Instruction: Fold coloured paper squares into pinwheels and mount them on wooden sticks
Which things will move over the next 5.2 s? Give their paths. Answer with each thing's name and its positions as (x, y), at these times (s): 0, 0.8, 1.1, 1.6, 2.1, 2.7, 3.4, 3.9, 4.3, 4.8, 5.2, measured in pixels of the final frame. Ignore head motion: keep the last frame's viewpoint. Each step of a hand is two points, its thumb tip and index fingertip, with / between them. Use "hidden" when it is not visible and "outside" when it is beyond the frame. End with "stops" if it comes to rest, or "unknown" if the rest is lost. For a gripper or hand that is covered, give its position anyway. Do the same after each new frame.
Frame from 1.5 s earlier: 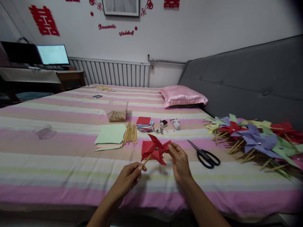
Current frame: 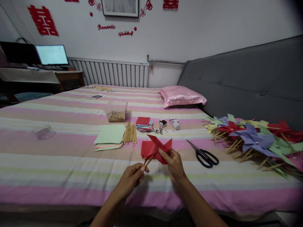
red paper pinwheel on a wooden stick: (159, 149) (160, 150) (158, 150) (156, 148) (146, 141) (143, 139) stops
left hand: (147, 166)/(148, 172) (148, 168)/(149, 174) (148, 167)/(148, 172) (145, 165)/(146, 170) (139, 161)/(142, 164) (137, 160)/(140, 163) stops
right hand: (160, 150)/(160, 148) (160, 151)/(158, 149) (160, 150)/(159, 147) (165, 146)/(165, 143) (162, 148)/(161, 146) (159, 151)/(160, 149) stops

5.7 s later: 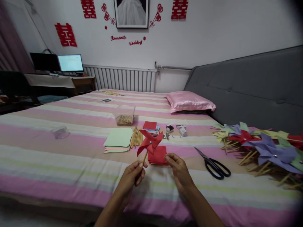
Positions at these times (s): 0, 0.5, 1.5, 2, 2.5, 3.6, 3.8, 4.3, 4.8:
red paper pinwheel on a wooden stick: (151, 143) (151, 143) (149, 142) (148, 142) (146, 142) (146, 141) (143, 141) (140, 139) (134, 138)
left hand: (145, 164)/(147, 167) (145, 164)/(147, 167) (144, 164)/(145, 167) (143, 163)/(145, 168) (142, 163)/(143, 167) (141, 162)/(143, 166) (141, 162)/(142, 165) (140, 162)/(141, 162) (138, 160)/(141, 161)
right hand: (166, 157)/(166, 156) (166, 158)/(166, 157) (165, 159)/(165, 158) (165, 159)/(165, 158) (164, 158)/(164, 158) (164, 159)/(164, 159) (164, 159)/(164, 159) (164, 159)/(164, 159) (159, 163)/(159, 162)

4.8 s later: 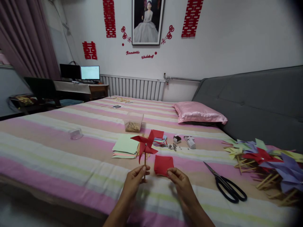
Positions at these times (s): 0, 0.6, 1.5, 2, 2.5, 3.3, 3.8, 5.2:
red paper pinwheel on a wooden stick: (145, 144) (159, 145) outside outside hidden hidden hidden hidden
left hand: (148, 167)/(151, 168) (158, 170)/(159, 167) unknown
right hand: (169, 172)/(168, 172) (159, 182)/(157, 173) outside outside (240, 180)/(240, 171) (171, 168)/(169, 162) (167, 172)/(168, 165) (170, 168)/(167, 162)

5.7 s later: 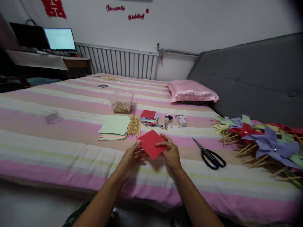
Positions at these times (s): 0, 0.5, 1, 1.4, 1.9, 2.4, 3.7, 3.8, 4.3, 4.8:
red paper square with diagonal cuts: (152, 144) (148, 153) (146, 156) (146, 157) (147, 159) (148, 159) (147, 157) (146, 157) (134, 149) (139, 146)
left hand: (140, 141)/(144, 145) (143, 147)/(146, 146) (144, 149)/(145, 149) (145, 150)/(146, 151) (148, 152)/(150, 152) (149, 156)/(151, 152) (148, 157)/(147, 149) (147, 154)/(145, 148) (136, 147)/(135, 144) (140, 148)/(138, 145)
right hand: (160, 150)/(155, 145) (154, 156)/(153, 156) (153, 164)/(152, 161) (151, 158)/(154, 159) (152, 157)/(156, 159) (152, 157)/(157, 158) (154, 147)/(156, 137) (155, 146)/(158, 136) (144, 163)/(140, 155) (145, 155)/(145, 158)

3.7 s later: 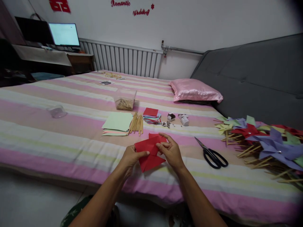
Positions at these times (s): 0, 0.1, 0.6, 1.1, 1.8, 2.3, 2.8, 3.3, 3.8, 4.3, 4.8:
red paper square with diagonal cuts: (150, 153) (148, 153) (137, 145) (142, 142) (144, 143) (145, 144) (149, 147) (149, 157) stops
left hand: (151, 152)/(150, 146) (150, 150)/(148, 144) (139, 143)/(138, 140) (144, 144)/(141, 141) (146, 145)/(144, 141) (147, 145)/(144, 142) (149, 147)/(148, 143) (152, 155)/(152, 155) stops
right hand: (157, 144)/(159, 134) (159, 142)/(160, 133) (147, 159)/(143, 150) (148, 151)/(148, 154) (150, 147)/(153, 151) (149, 147)/(154, 151) (153, 146)/(159, 138) (152, 155)/(154, 139) (151, 154)/(155, 134) (152, 151)/(153, 137) (156, 143)/(158, 135)

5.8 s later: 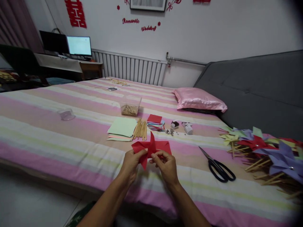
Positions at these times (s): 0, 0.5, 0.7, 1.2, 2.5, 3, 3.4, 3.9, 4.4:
red paper square with diagonal cuts: (149, 150) (150, 149) (150, 149) (151, 149) (154, 163) (152, 157) (145, 150) (146, 149) (149, 149)
left hand: (150, 149)/(149, 149) (151, 150)/(150, 148) (151, 150)/(150, 148) (152, 149)/(151, 148) (155, 162)/(153, 165) (154, 155)/(148, 159) (143, 148)/(142, 149) (146, 149)/(144, 153) (150, 150)/(147, 155)
right hand: (152, 154)/(153, 157) (153, 152)/(156, 157) (153, 152)/(156, 158) (154, 151)/(162, 144) (155, 160)/(157, 142) (157, 152)/(158, 142) (159, 154)/(157, 147) (148, 159)/(147, 158) (151, 152)/(154, 156)

